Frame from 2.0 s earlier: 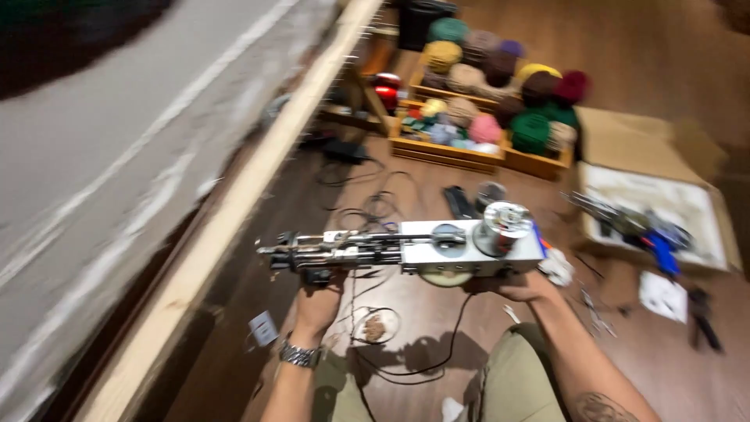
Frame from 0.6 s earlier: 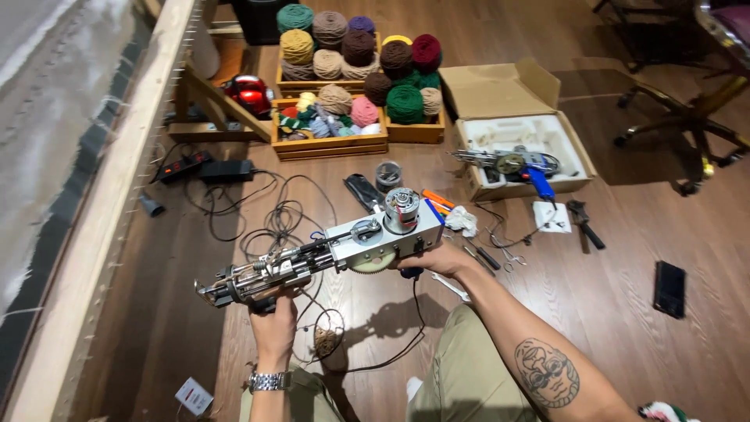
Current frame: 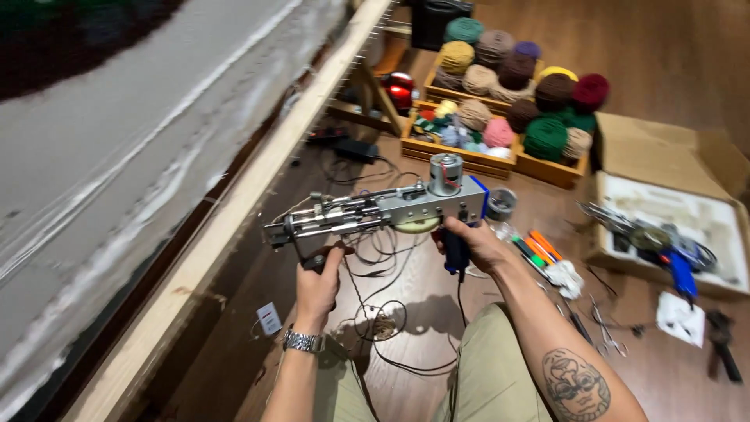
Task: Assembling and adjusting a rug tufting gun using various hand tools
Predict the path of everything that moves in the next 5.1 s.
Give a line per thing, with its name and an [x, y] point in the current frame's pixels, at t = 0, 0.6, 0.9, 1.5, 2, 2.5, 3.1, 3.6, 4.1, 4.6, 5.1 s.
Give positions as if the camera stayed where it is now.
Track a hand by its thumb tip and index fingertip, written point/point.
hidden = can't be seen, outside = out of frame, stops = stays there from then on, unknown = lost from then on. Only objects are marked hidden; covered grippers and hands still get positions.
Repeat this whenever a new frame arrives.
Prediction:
tufting gun with black front handle: [393, 213] [321, 228] [295, 209] [302, 180] [296, 193] [282, 196] [267, 200] [258, 203] [256, 204] [188, 222] [131, 249]
left hand: [339, 251]/[343, 260] [256, 268]/[255, 270] [208, 278]/[190, 256] outside outside outside outside [23, 277]/outside [48, 293]/[117, 279] [111, 277]/[129, 277] [98, 302]/[52, 302]
right hand: [441, 220]/[442, 224] [383, 259]/[373, 251] [353, 244]/[355, 246] [352, 221]/[338, 214] [346, 236]/[334, 226] [337, 245]/[324, 234] [328, 249]/[319, 239] [321, 252]/[313, 234] [319, 255]/[308, 241] [250, 275]/[267, 265] [167, 326]/[199, 317]

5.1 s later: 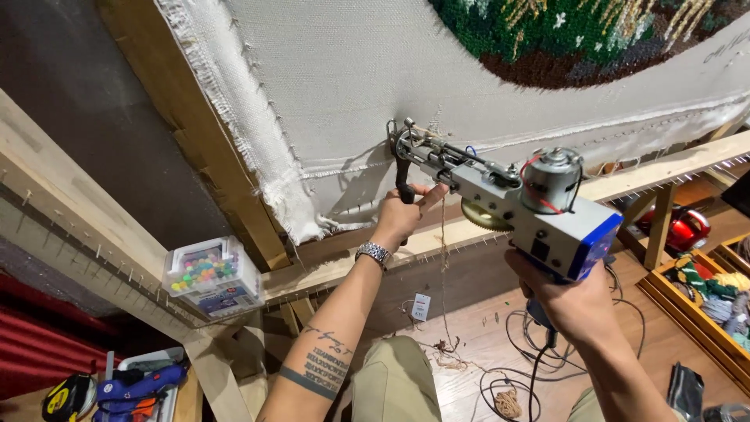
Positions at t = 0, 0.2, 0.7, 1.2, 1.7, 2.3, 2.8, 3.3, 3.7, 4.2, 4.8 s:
tufting gun with black front handle: [504, 199] [481, 209] [509, 193] [490, 200] [503, 194] [510, 198] [515, 209] [531, 220] [526, 210] [522, 207] [543, 189]
left hand: [430, 212]/[423, 195] [425, 190]/[420, 195] [438, 193]/[410, 210] [435, 190]/[417, 213] [443, 183]/[406, 204] [444, 184]/[418, 207] [446, 192]/[427, 215] [463, 204]/[434, 221] [460, 203]/[436, 215] [455, 201]/[434, 212] [466, 172]/[429, 195]
right hand: [508, 257]/[527, 268] [509, 278]/[525, 271] [521, 253]/[517, 246] [506, 263]/[499, 259] [512, 261]/[509, 263] [521, 265]/[512, 246] [528, 277]/[518, 268] [545, 297]/[534, 281] [542, 283]/[528, 270] [538, 278]/[527, 268] [549, 259]/[539, 252]

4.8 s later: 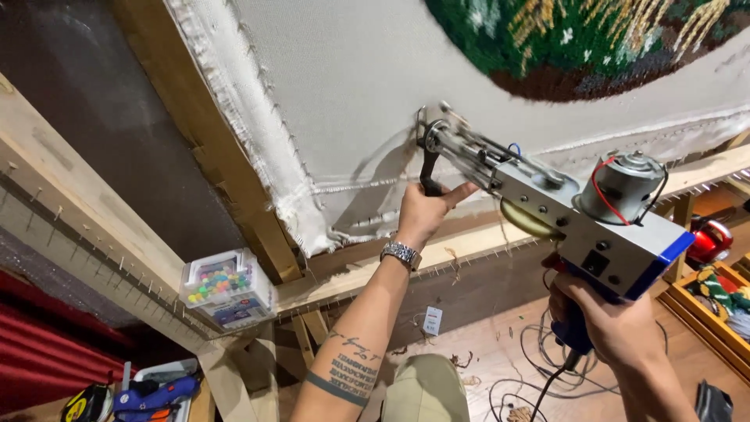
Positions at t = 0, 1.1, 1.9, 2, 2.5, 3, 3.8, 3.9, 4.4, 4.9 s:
tufting gun with black front handle: [551, 202] [592, 183] [648, 234] [648, 233] [649, 236] [652, 239] [657, 245] [660, 246] [691, 251] [677, 274]
clump of tan yarn scraps: [408, 159] [408, 159] [415, 124] [415, 124] [415, 129] [416, 124] [424, 106] [417, 102] [435, 226] [442, 253]
left hand: [473, 185]/[437, 208] [483, 166]/[473, 179] [409, 158]/[408, 151] [415, 159]/[413, 151] [433, 169]/[430, 162] [433, 152]/[432, 149] [420, 108]/[421, 83] [415, 109]/[418, 102] [436, 230]/[439, 234] [453, 236]/[451, 238]
right hand: [559, 273]/[549, 265] [600, 261]/[591, 250] [684, 316]/[653, 298] [683, 316]/[651, 294] [681, 317]/[651, 304] [683, 322]/[645, 291] [688, 328]/[658, 313] [696, 332]/[663, 314] [723, 339]/[679, 312] [720, 357]/[679, 331]

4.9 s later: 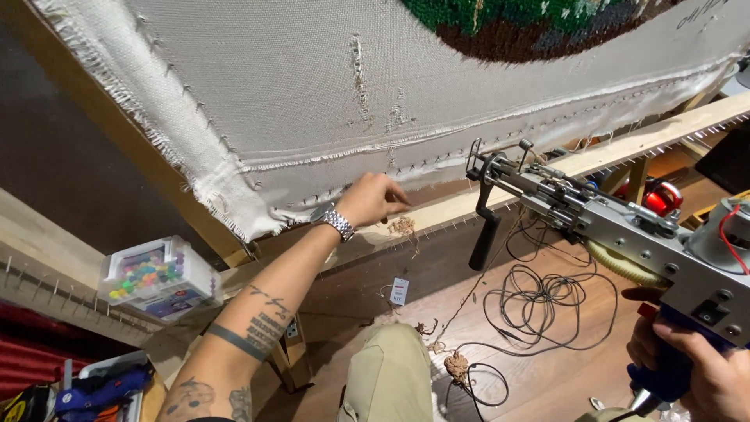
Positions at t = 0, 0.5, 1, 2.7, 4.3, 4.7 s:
tufting gun with black front handle: [627, 240] [649, 281] [670, 329] [608, 333] outside outside
left hand: [410, 210]/[409, 211] [528, 265]/[545, 255] [557, 288]/[566, 283] [524, 320]/[542, 317] outside outside
right hand: [660, 321]/[625, 296] [708, 367]/[653, 340] outside unknown

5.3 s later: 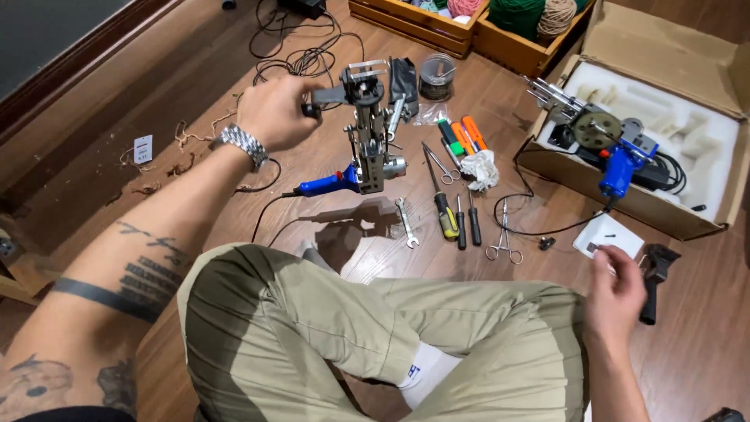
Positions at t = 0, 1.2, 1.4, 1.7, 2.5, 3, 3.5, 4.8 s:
tufting gun with black front handle: [368, 143] [378, 156] [380, 154] [382, 148] [383, 159] [383, 159] [378, 157] [390, 106]
tufting gun with bare needle: [598, 131] [598, 131] [605, 128] [600, 133] [582, 128] [506, 158] [500, 209] [507, 156]
left hand: [314, 116]/[328, 96] [340, 143]/[346, 122] [338, 145]/[341, 126] [357, 156]/[339, 126] [397, 117]/[383, 93] [343, 131]/[350, 127] [336, 142]/[334, 115] [328, 139]/[324, 150]
right hand: [598, 257]/[600, 250] [631, 187]/[635, 193] [643, 159]/[634, 189] [614, 148]/[606, 165] [579, 173]/[588, 182] [515, 195]/[525, 197] [527, 232]/[540, 207] [505, 196]/[501, 203]

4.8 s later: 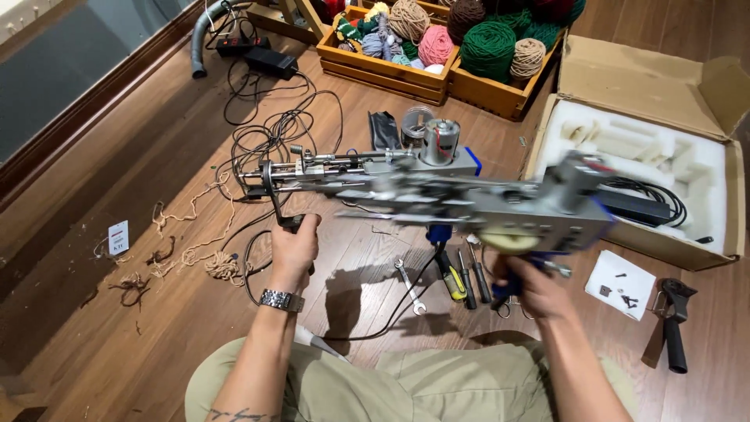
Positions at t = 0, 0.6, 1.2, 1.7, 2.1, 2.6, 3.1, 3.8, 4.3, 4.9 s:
tufting gun with black front handle: [375, 170] [365, 162] [371, 163] [373, 160] [365, 159] [369, 156] [366, 152] [365, 147] stops
tufting gun with bare needle: [504, 211] [407, 200] [412, 192] [417, 190] [430, 189] [420, 187] [416, 180] [404, 177] [398, 180] [403, 177]
left hand: [314, 220]/[311, 234] [314, 216]/[315, 231] [320, 223]/[323, 240] [319, 228]/[318, 237] [313, 226]/[312, 243] [311, 228]/[310, 245] [314, 229]/[312, 244] [314, 229]/[293, 248] stops
right hand: [509, 255]/[506, 263] [441, 237]/[447, 228] [441, 231]/[445, 225] [456, 238]/[457, 229] [460, 232]/[462, 230] [454, 231]/[457, 233] [450, 227]/[454, 226] [443, 220]/[445, 221] [440, 222]/[444, 223] [442, 219]/[444, 216]

